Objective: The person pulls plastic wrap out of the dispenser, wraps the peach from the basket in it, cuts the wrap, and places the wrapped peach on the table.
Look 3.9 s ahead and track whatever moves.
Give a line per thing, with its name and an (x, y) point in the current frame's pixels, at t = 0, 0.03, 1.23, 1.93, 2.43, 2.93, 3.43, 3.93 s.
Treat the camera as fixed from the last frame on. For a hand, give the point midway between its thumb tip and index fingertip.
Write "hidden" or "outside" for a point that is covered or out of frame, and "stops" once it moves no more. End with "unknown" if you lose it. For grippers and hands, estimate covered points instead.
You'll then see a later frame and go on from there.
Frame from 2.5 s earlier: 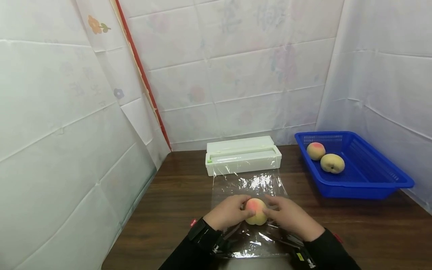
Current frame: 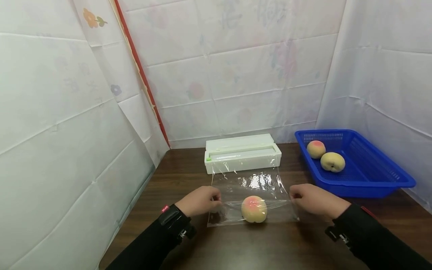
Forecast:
left hand: (214, 206) (214, 206) (237, 201) (250, 215) (249, 214) (248, 212) (247, 207) (246, 200)
right hand: (289, 203) (288, 203) (266, 197) (253, 215) (252, 215) (252, 213) (249, 207) (248, 200)

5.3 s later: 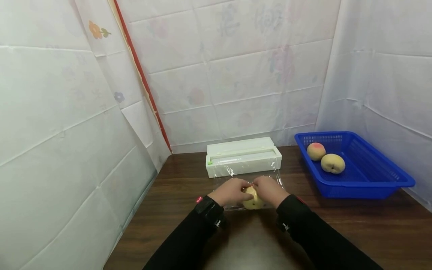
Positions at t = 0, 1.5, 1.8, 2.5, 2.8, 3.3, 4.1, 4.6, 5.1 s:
pink and yellow peach: (253, 198) (255, 196) (255, 194) (248, 192) (248, 191) (249, 189) (250, 186) (248, 184) (248, 182)
left hand: (247, 196) (245, 195) (245, 193) (244, 185) (244, 184) (244, 183) (240, 187) (245, 196) (243, 191)
right hand: (247, 189) (247, 186) (251, 183) (246, 190) (246, 189) (247, 189) (250, 183) (250, 178) (246, 176)

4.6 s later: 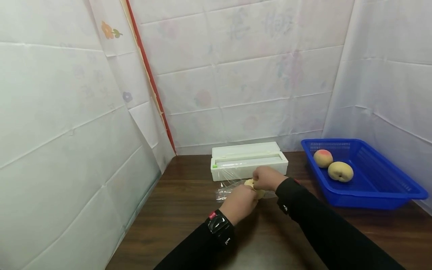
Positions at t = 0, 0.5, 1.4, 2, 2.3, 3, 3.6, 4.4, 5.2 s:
pink and yellow peach: (254, 188) (254, 186) (256, 180) (252, 179) (252, 178) (254, 177) (250, 171) stops
clear plastic wrap sheet: (252, 188) (252, 186) (255, 181) (252, 180) (252, 180) (254, 179) (251, 180) (250, 182) (226, 185)
left hand: (250, 200) (248, 195) (248, 185) (245, 176) (246, 179) (245, 179) (242, 186) (229, 172) (213, 166)
right hand: (256, 183) (252, 180) (251, 177) (248, 182) (247, 181) (251, 182) (257, 184) (263, 180) (227, 162)

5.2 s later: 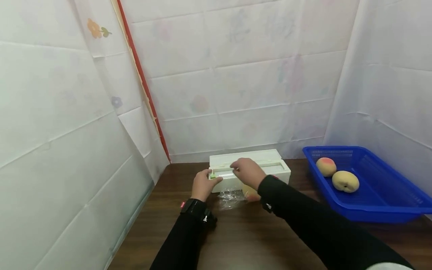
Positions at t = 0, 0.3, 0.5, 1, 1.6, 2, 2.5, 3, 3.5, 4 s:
right hand: (226, 171) (208, 176) (206, 178) (205, 176) (208, 176) (209, 177) (209, 176) (210, 177) (212, 178) (213, 178)

